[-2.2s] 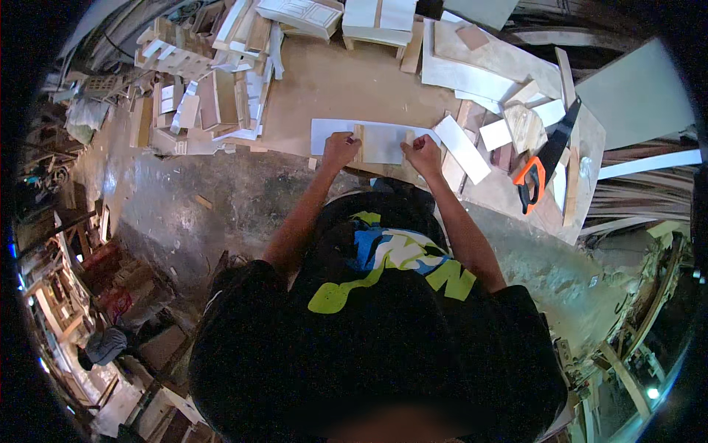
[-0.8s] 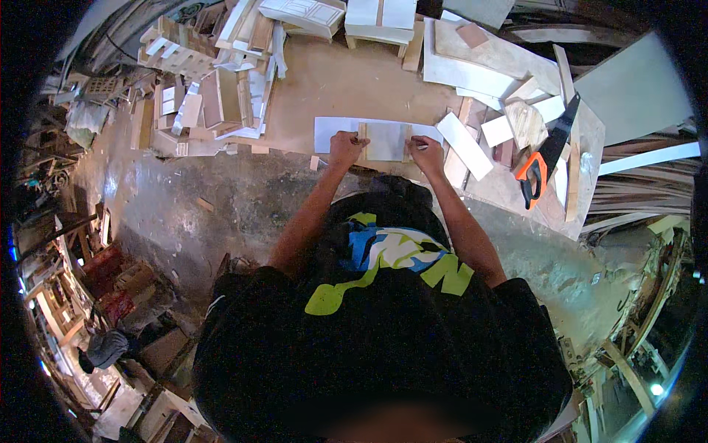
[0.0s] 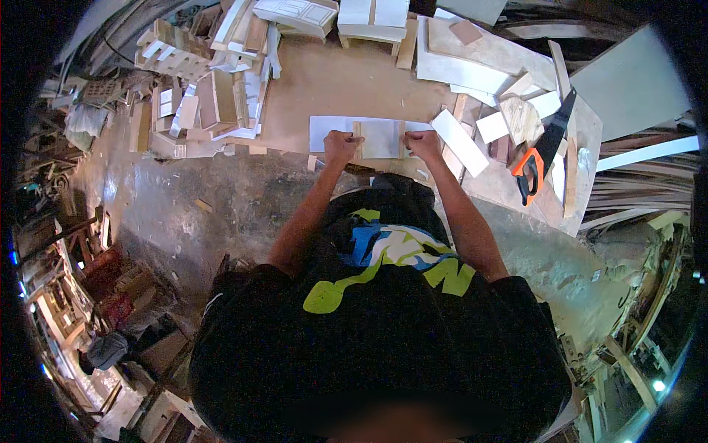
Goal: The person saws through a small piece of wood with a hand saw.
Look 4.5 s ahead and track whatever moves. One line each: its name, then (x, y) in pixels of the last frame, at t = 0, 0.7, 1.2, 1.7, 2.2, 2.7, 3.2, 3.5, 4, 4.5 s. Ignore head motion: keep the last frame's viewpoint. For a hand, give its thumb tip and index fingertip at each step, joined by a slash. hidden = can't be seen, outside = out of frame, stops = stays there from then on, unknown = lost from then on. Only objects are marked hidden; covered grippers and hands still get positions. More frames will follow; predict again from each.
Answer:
small white rectangular panel: (379, 140) (376, 139) (380, 134) (405, 129) (404, 133) (414, 112) (417, 127) (415, 127) (419, 127) (410, 117)
small wooden block: (357, 140) (354, 140) (350, 133) (365, 129) (363, 132) (364, 123) (373, 126) (376, 128) (379, 126) (366, 123)
small wooden block: (400, 140) (398, 139) (409, 137) (446, 135) (444, 136) (464, 132) (462, 132) (456, 132) (462, 138) (439, 158)
left hand: (360, 140)/(349, 140) (358, 138)/(349, 136) (350, 138)/(349, 127) (372, 134)/(365, 122) (368, 135)/(364, 126) (375, 138)/(361, 105) (375, 127)/(375, 114) (371, 122)/(379, 116) (374, 124)/(383, 113) (370, 131)/(367, 102)
right hand: (398, 135)/(401, 136) (399, 135)/(400, 136) (407, 140)/(410, 127) (446, 138)/(448, 119) (447, 136)/(447, 121) (460, 149)/(470, 117) (463, 134)/(469, 117) (451, 127)/(471, 118) (455, 136)/(474, 120) (444, 174)/(454, 136)

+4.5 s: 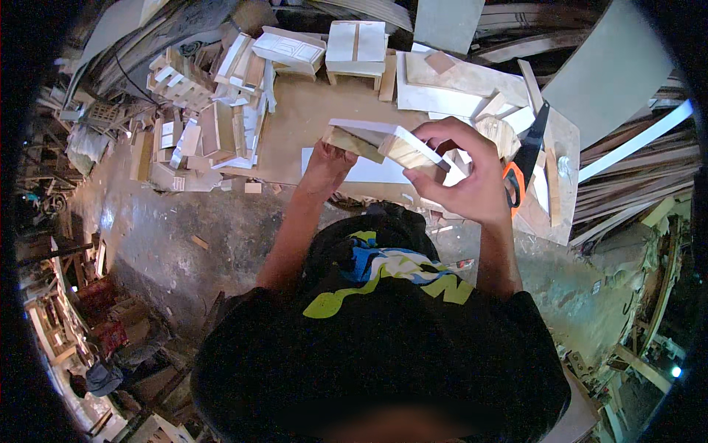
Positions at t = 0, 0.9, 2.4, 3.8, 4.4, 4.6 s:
small white rectangular panel: (387, 132) (366, 123) (361, 133) stops
small wooden block: (352, 144) (322, 151) (329, 152) hidden hidden hidden
left hand: (355, 152)/(353, 126) (332, 147)/(322, 123) (318, 144)/(308, 121) (343, 137)/(344, 134) (344, 136)/(337, 135) (348, 133)/(337, 133)
right hand: (417, 171)/(421, 136) (433, 129)/(417, 117) (398, 131)/(389, 133) (386, 134)/(386, 129) (380, 129)/(386, 128) (381, 128)/(388, 128)

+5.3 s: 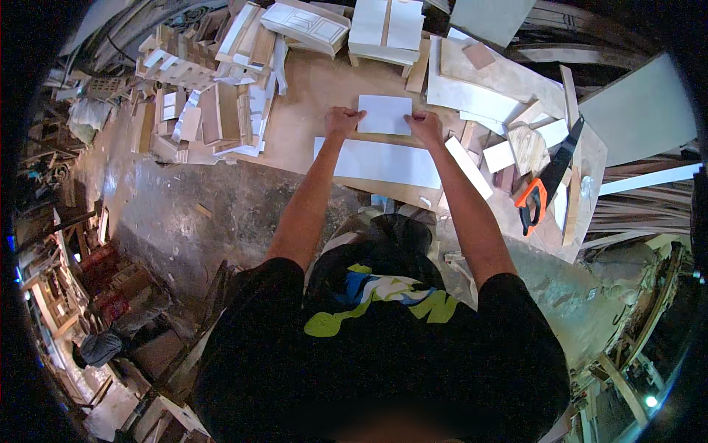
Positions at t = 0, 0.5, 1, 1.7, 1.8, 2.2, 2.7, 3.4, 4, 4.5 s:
small white rectangular panel: (385, 115) (384, 114) (386, 116) (382, 117) (389, 115) (411, 123) (406, 116) stops
small wooden block: hidden hidden hidden hidden hidden (370, 117) (354, 98) (378, 116) (500, 179) (539, 184)
left hand: (365, 116)/(355, 117) (364, 117)/(352, 123) (373, 118)/(358, 118) (373, 123)/(359, 119) (378, 119)/(365, 115) (365, 129)/(362, 116) (330, 109)/(334, 110) (370, 99)/(371, 99) (504, 174)/(501, 163) (541, 186)/(537, 173)
right hand: (404, 117)/(411, 119) (400, 115)/(410, 120) (403, 117)/(410, 120) (402, 117)/(409, 119) (408, 118)/(414, 120) (433, 131)/(432, 132) (427, 121)/(427, 124) (442, 120)/(438, 117) (491, 200)/(489, 192) (505, 208)/(522, 197)

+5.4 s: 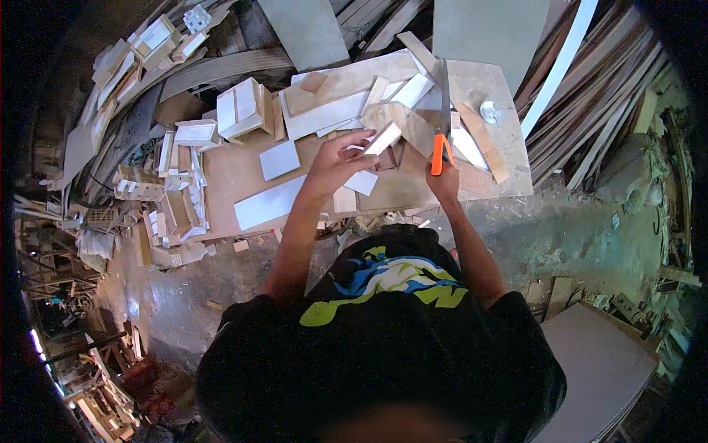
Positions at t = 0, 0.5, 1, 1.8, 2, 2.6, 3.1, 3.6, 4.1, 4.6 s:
small wooden block: (381, 141) (359, 125) (406, 144) (436, 216) (420, 236) (402, 222) (398, 199) (399, 203) (400, 207) (405, 217)
hand saw with orange handle: (444, 127) (449, 127) (464, 140) (482, 197) (467, 214) (426, 273) (407, 232) (405, 223) (405, 226) (406, 240)
left hand: (375, 159)/(375, 134) (368, 134)/(364, 116) (401, 164)/(388, 158) (419, 210)/(440, 203) (406, 228)/(416, 233) (389, 226)/(390, 221) (391, 200)/(393, 193) (389, 201)/(392, 198) (399, 205)/(395, 201) (403, 202)/(402, 194)
right hand: (428, 163)/(435, 168) (434, 163)/(440, 171) (443, 164)/(444, 178) (455, 219)/(451, 219) (440, 238)/(436, 236) (410, 257)/(405, 256) (390, 220)/(389, 226) (390, 203)/(391, 211) (390, 209)/(390, 214) (391, 221)/(391, 224)

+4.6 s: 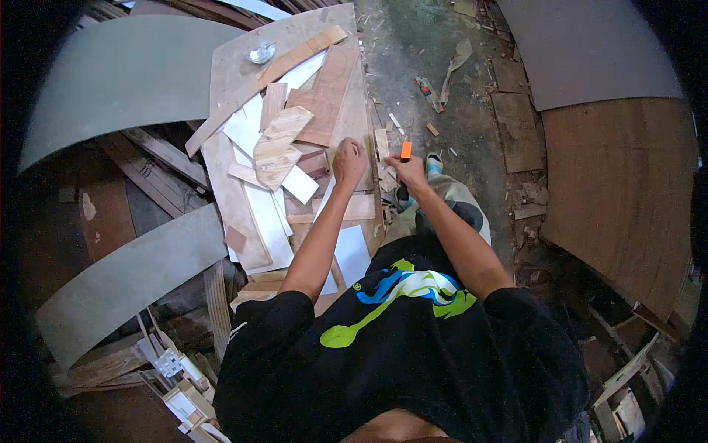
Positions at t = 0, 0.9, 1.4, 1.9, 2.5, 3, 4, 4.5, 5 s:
small wooden block: (382, 144) (365, 144) (368, 146) (370, 144) (369, 145) (370, 148) (363, 137) stops
hand saw with orange handle: (407, 143) (380, 137) (393, 134) (401, 140) (378, 128) (396, 135) (408, 137) stops
left hand: (364, 145)/(356, 146) (366, 129)/(364, 122) (366, 138)/(364, 127) (368, 135)/(367, 126) (366, 132)/(361, 131) (370, 137)/(369, 128) (364, 142)/(356, 115) (364, 140)/(349, 129) (358, 160)/(361, 150)
right hand: (385, 159)/(389, 159) (372, 153)/(378, 152) (377, 151)/(385, 156) (394, 163)/(402, 166) (374, 167)/(380, 166) (388, 164)/(394, 162) (399, 163)/(405, 162) stops

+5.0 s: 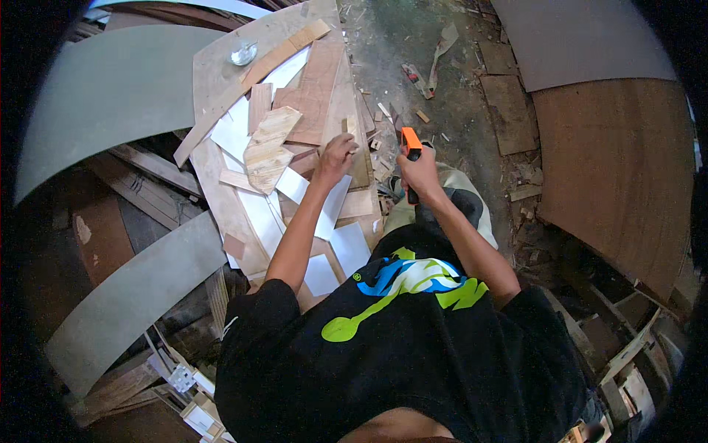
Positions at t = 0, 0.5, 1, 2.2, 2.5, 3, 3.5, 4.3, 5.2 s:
hand saw with orange handle: (406, 132) (396, 136) (377, 127) (356, 133) (357, 134) (364, 131) (367, 130) (362, 132) (377, 124)
left hand: (352, 153)/(354, 143) (352, 134)/(353, 112) (354, 130)/(352, 113) (355, 124)/(355, 109) (356, 123)/(354, 110) (353, 121)/(350, 111) (353, 120)/(351, 111) (352, 119)/(349, 112) (357, 124)/(347, 116)
right hand: (399, 158)/(404, 157) (391, 161)/(398, 161) (372, 167)/(379, 166) (343, 183)/(349, 177) (344, 188)/(351, 181) (342, 190)/(347, 179) (347, 185)/(354, 180) (351, 186)/(356, 182) (366, 176)/(373, 174)

